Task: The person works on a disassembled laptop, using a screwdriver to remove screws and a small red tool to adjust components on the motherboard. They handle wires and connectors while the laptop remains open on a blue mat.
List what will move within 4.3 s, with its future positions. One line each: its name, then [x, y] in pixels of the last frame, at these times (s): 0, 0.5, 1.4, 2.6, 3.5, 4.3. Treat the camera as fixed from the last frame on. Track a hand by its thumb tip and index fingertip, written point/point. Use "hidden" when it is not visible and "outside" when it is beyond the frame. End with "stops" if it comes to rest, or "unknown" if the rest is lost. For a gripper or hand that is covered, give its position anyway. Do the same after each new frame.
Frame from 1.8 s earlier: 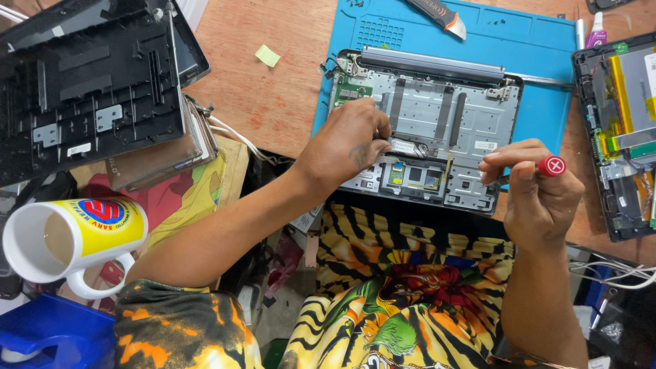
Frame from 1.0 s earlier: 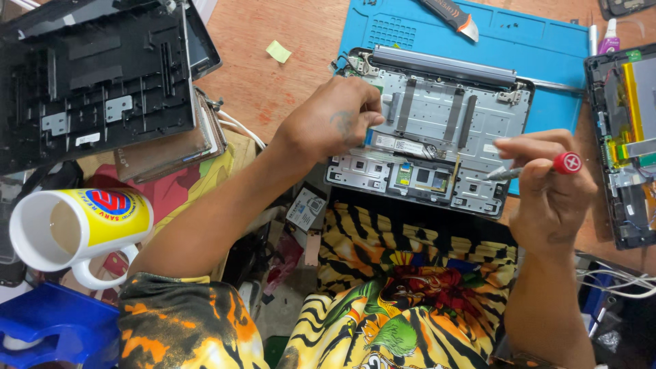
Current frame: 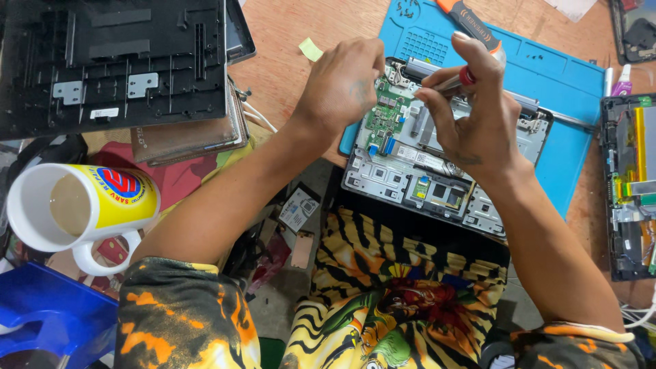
red-capped precision screwdriver: [447, 83] [418, 56] [427, 54] [403, 48] [440, 60] [437, 59]
thin black cable with white connector: [380, 66] [376, 65] hidden hidden [376, 51] [382, 51]
left hand: [371, 68]/[372, 70] [379, 73]/[359, 60] [368, 56]/[373, 66] [373, 65]/[374, 70] [368, 41]/[364, 39] [371, 46]/[381, 34]
right hand: [421, 88]/[462, 45] [398, 66]/[429, 16] [400, 59]/[435, 10] [376, 69]/[391, 24] [421, 67]/[443, 25] [412, 72]/[435, 26]

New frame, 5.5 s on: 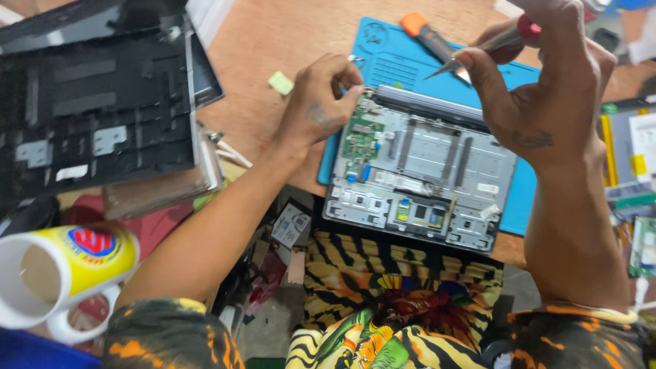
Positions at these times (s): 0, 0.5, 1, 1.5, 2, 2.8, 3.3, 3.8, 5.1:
red-capped precision screwdriver: [485, 48] [569, 97] [441, 100] [384, 87] [413, 82] [360, 86] [356, 94] [366, 87] [358, 91]
right hand: [479, 65]/[510, 26] [545, 104]/[613, 60] [416, 119]/[448, 69] [368, 99]/[383, 57] [390, 87]/[415, 43] [349, 98]/[353, 55] [343, 103]/[345, 71] [351, 97]/[354, 60] [351, 102]/[346, 71]

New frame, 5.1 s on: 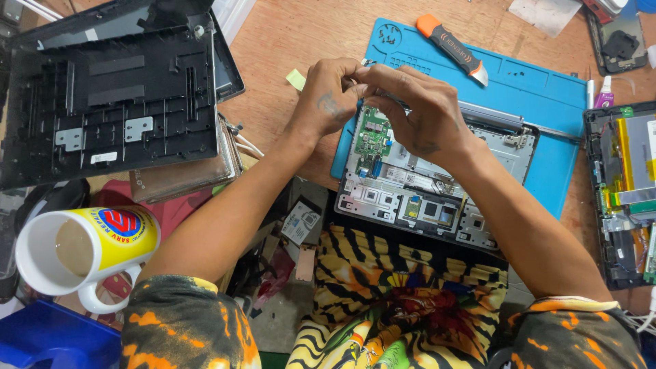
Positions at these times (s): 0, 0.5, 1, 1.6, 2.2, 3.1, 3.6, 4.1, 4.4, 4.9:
red-capped precision screwdriver: [375, 91] [378, 87] [385, 85] [380, 87] [379, 89] [392, 80] [512, 18] [508, 7] [508, 14] [521, 21]
orange and black pry tool: [452, 48] [452, 48] [452, 48] [452, 48] [452, 48] [452, 48] [452, 48] [452, 48] [462, 49] [492, 40]
left hand: [372, 86]/[374, 80] [369, 88]/[370, 82] [370, 85]/[374, 76] [367, 82]/[376, 78] [354, 94]/[360, 98] [370, 114]/[368, 104] [379, 99]/[372, 97] [418, 36]/[413, 37] [423, 37]/[430, 24] [453, 44]/[471, 30]
right hand: [368, 102]/[364, 71] [367, 99]/[372, 59] [372, 96]/[375, 56] [373, 107]/[376, 61] [380, 94]/[378, 54] [390, 81]/[395, 46] [553, 16]/outside [619, 6]/outside [623, 12]/outside outside

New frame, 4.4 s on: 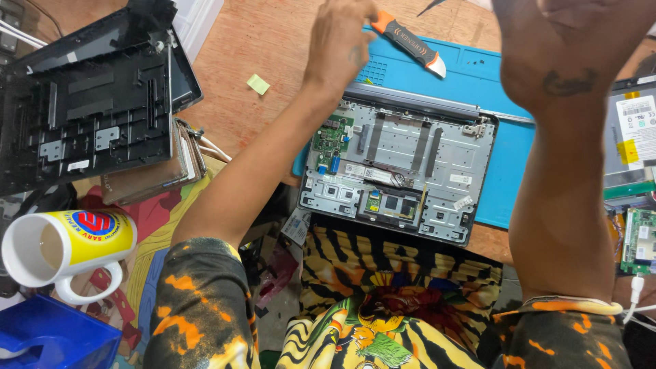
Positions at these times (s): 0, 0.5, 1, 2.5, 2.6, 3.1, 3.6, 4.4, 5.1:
red-capped precision screwdriver: [436, 4] [433, 12] [430, 22] [336, 91] [337, 90] [343, 98] [342, 105] [340, 101] [339, 97]
orange and black pry tool: [408, 42] [435, 30] [411, 23] stops
left hand: [371, 35]/[374, 22] [407, 38]/[421, 23] unknown
right hand: outside outside [462, 16]/[474, 7] [338, 99]/[324, 72] [338, 98]/[326, 72] [328, 117]/[332, 74] [329, 120]/[331, 85] [339, 115]/[329, 76] [332, 109]/[319, 78]

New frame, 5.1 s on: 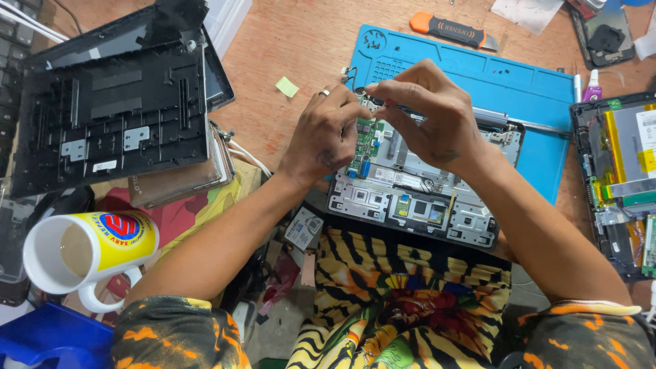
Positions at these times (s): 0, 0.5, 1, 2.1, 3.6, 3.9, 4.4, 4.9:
red-capped precision screwdriver: [385, 105] [385, 101] [383, 103] [385, 97] [470, 49] [529, 35] [588, 14] [561, 41]
left hand: [353, 122]/[366, 116] [371, 127]/[369, 119] [365, 125]/[367, 118] [367, 121]/[373, 114] [377, 123]/[373, 117] [392, 93]/[392, 87] [399, 45]/[408, 43] [375, 38]/[402, 20]
right hand: [374, 116]/[369, 84] [383, 105]/[369, 77] [378, 114]/[367, 81] [381, 104]/[378, 72] [479, 48]/[495, 29] [573, 39]/[585, 15] [653, 26]/outside [594, 49]/[606, 23]

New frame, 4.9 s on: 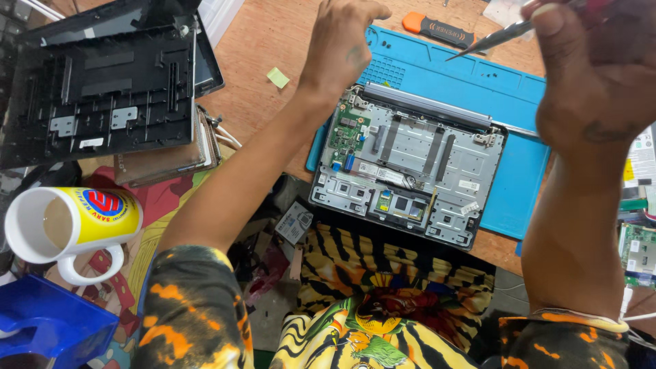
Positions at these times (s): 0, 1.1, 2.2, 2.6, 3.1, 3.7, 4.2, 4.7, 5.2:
red-capped precision screwdriver: [516, 30] [350, 128] [341, 136] [340, 137] [350, 137] [350, 133] [350, 135] [352, 136] [354, 128]
left hand: [357, 29]/[384, 11] [326, 112]/[326, 86] [328, 109]/[331, 85] stops
right hand: [546, 38]/[554, 13] [346, 130]/[342, 111] [336, 145]/[331, 119] [339, 144]/[334, 125] [339, 149]/[331, 121] [349, 144]/[340, 115] [343, 152]/[340, 120] [345, 142]/[341, 114] [352, 137]/[349, 106]

